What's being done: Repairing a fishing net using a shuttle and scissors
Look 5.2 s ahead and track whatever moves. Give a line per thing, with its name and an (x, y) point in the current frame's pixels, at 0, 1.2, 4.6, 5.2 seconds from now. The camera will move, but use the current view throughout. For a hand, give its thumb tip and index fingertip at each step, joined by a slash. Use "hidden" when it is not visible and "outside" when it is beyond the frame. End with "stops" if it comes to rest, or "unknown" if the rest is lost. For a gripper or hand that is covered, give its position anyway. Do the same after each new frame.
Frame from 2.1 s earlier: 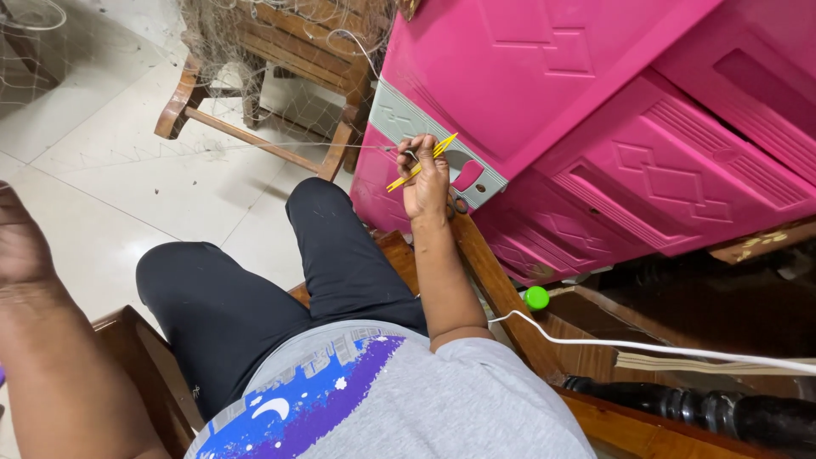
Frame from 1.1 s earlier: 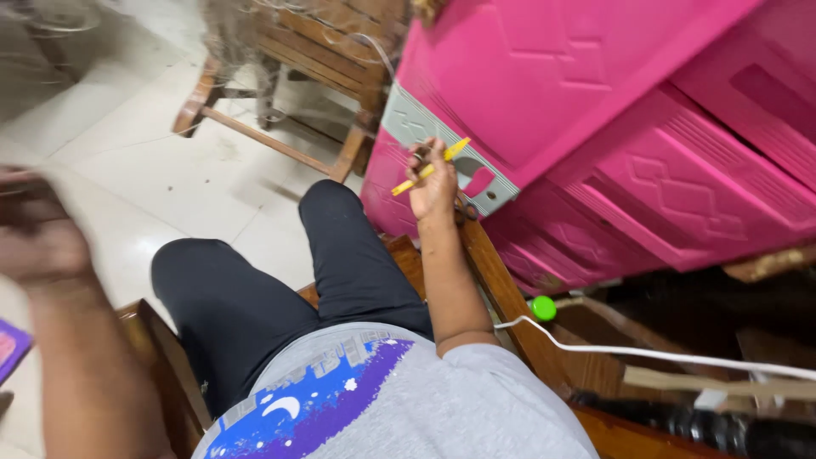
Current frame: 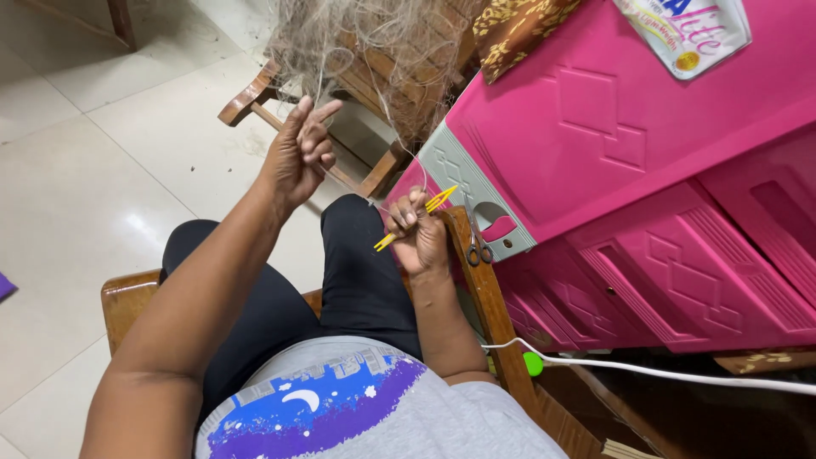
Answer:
yellow netting shuttle: (417, 217) (499, 206) (454, 215) (440, 221)
translucent fishing net: (363, 45) outside (372, 66) (377, 67)
right hand: (421, 194)/(414, 196) (506, 184)/(504, 184) (462, 189)/(460, 189) (448, 195)/(443, 197)

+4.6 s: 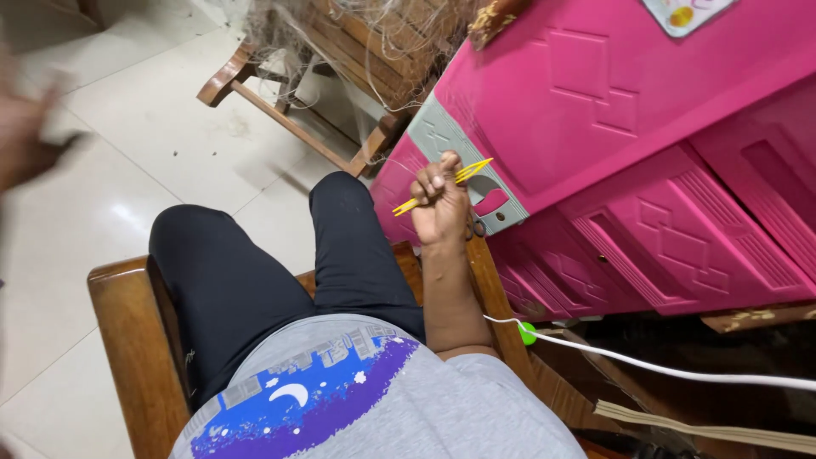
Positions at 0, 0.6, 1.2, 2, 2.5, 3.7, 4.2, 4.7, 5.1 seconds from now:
yellow netting shuttle: (442, 186) (428, 194) (432, 199) (459, 186) (434, 190) (441, 146) (473, 157) stops
translucent fishing net: (351, 32) (356, 33) (342, 3) (350, 1) outside outside outside outside outside
right hand: (450, 160)/(448, 160) (436, 166)/(431, 169) (442, 169)/(434, 171) (466, 159)/(463, 162) (435, 162)/(432, 167) (459, 117)/(444, 107) (491, 133)/(487, 127) stops

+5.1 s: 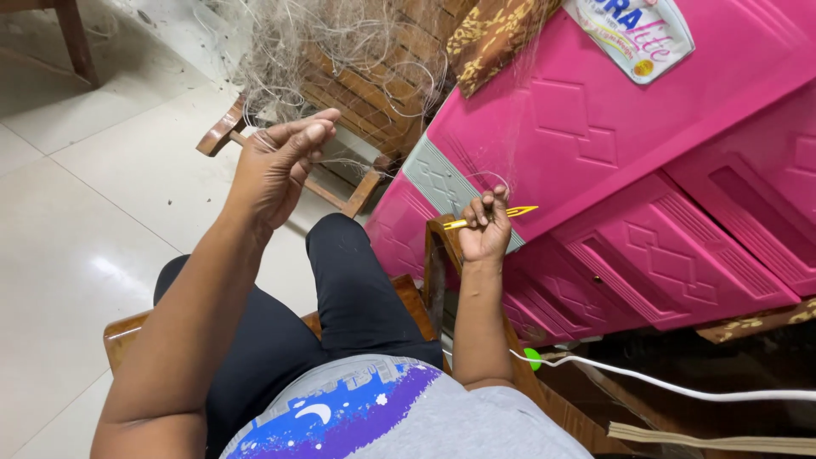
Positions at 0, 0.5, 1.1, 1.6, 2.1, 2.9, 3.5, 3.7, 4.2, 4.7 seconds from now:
yellow netting shuttle: (491, 217) (491, 218) (487, 222) (478, 224) (452, 208) (507, 221) (494, 266) (499, 253) (473, 255) (469, 258)
black-handled scissors: (487, 261) (487, 261) (487, 261) (487, 261) (487, 261) (479, 242) (478, 254) (482, 244) (433, 220) (426, 220)
translucent fishing net: (331, 57) (329, 56) (319, 56) (334, 35) (339, 33) (374, 127) (380, 116) (369, 73) (352, 70) (347, 72)
left hand: (321, 129)/(325, 119) (303, 117)/(313, 116) (279, 144)/(289, 141) (322, 143)/(292, 143) (318, 158)/(277, 142) (333, 181)/(301, 175) (351, 211)/(327, 191) (349, 202)/(322, 178) (348, 213)/(324, 187) (348, 219)/(325, 190)
right hand: (505, 192)/(501, 186) (508, 194)/(503, 188) (503, 197)/(498, 191) (491, 196)/(485, 193) (461, 178)/(455, 175) (484, 215)/(481, 208) (483, 272)/(497, 273) (487, 264)/(500, 262) (449, 248)/(475, 245) (444, 243)/(470, 248)

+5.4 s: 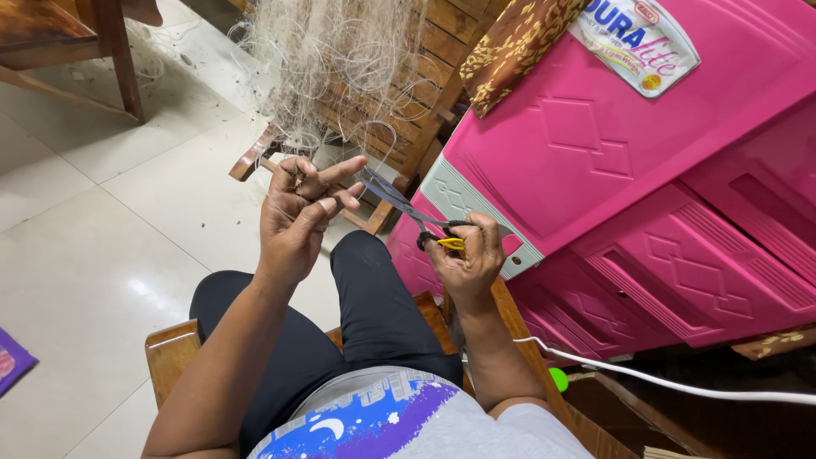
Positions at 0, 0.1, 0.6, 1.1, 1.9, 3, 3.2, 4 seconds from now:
yellow netting shuttle: (453, 244) (452, 245) (450, 243) (447, 242) (446, 234) (441, 228) (442, 227) (489, 248)
black-handled scissors: (414, 213) (414, 214) (412, 211) (413, 210) (404, 210) (401, 204) (401, 204) (475, 245)
translucent fishing net: (331, 70) (331, 73) (332, 76) (332, 80) (339, 75) (335, 74) (338, 75) (359, 129)
left hand: (332, 201)/(310, 175) (334, 201)/(311, 175) (336, 202)/(313, 175) (335, 201)/(312, 174) (341, 196)/(317, 175) (348, 200)/(325, 178) (349, 201)/(326, 178) (336, 201)/(314, 175)
right hand: (430, 230)/(453, 235) (430, 230)/(453, 234) (426, 228)/(448, 232) (428, 226)/(447, 232) (423, 244)/(431, 238) (419, 239)/(426, 235) (418, 239)/(427, 236) (485, 258)/(496, 260)

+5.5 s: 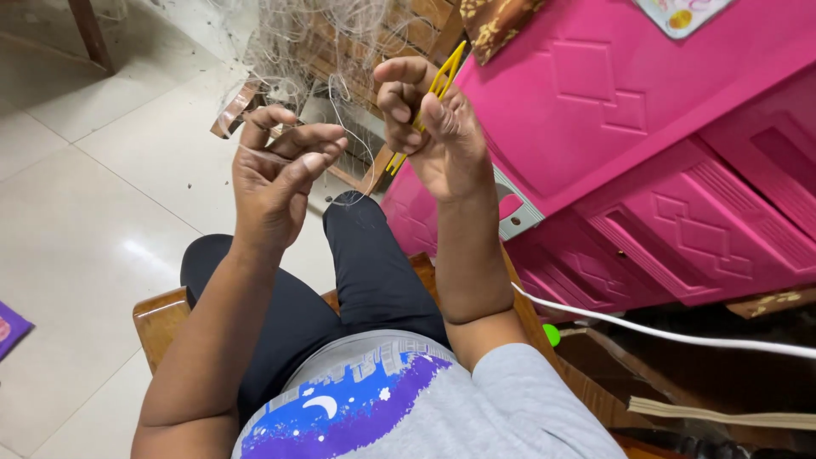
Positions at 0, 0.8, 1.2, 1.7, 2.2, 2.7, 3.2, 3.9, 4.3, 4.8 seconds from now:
yellow netting shuttle: (427, 107) (423, 80) (487, 67) (599, 86) (572, 126) (414, 137) (369, 159) (342, 133) (380, 149) (329, 148)
translucent fishing net: (325, 45) (303, 38) (324, 13) (303, 10) (278, 36) (284, 63) (296, 55) (304, 34) (295, 8) outside
left hand: (317, 157)/(290, 125) (309, 140)/(258, 124) (294, 125)/(241, 115) (293, 128)/(249, 121) (283, 129)/(235, 120) (281, 139)/(234, 130) (295, 144)/(249, 132) (256, 135)/(224, 114) (233, 131)/(209, 109) (225, 125)/(204, 105)
right hand: (435, 102)/(385, 76) (402, 81)/(366, 47) (489, 93)/(457, 16) (635, 89)/(654, 68) (593, 114)/(565, 107) (377, 134)/(359, 129) (308, 153)/(310, 143) (314, 114)/(314, 121) (347, 117)/(344, 122) (297, 120)/(302, 130)

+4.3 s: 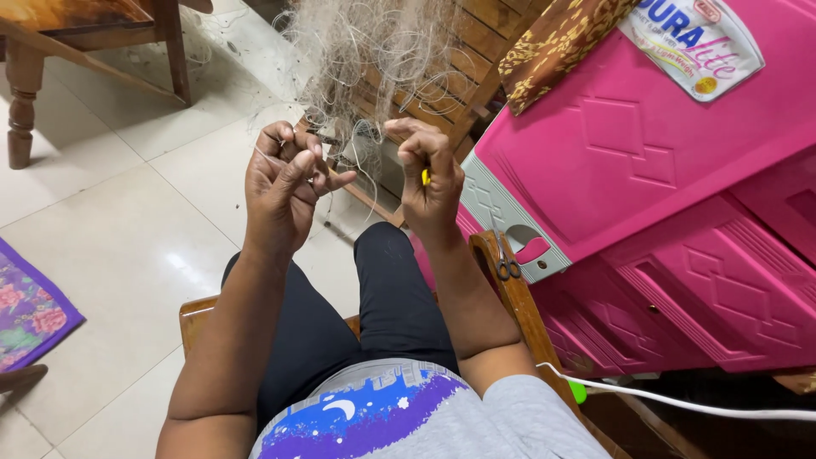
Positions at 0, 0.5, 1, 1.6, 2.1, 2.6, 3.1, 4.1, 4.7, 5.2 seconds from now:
yellow netting shuttle: (426, 177) (382, 174) (381, 145) (406, 174) (466, 179) (475, 173) (440, 157) (418, 173) (430, 138) (411, 74)
translucent fishing net: (370, 64) (372, 37) outside outside (394, 21) (378, 41) (371, 37) (355, 40) (352, 36) (351, 29)
left hand: (306, 155)/(289, 137) (299, 150)/(284, 134) (289, 144)/(280, 129) (308, 158)/(292, 137) (353, 160)/(325, 134) (361, 172)/(327, 144) (363, 150)/(334, 131) (379, 140)/(334, 129) (363, 136)/(319, 132) (348, 127)/(311, 136)
right hand: (402, 149)/(398, 153) (359, 150)/(361, 158) (353, 120)/(353, 127) (378, 154)/(378, 151) (447, 156)/(442, 160) (446, 148)/(446, 152) (396, 135)/(399, 135) (384, 141)/(384, 137) (382, 133)/(384, 132) (422, 85)/(401, 58)

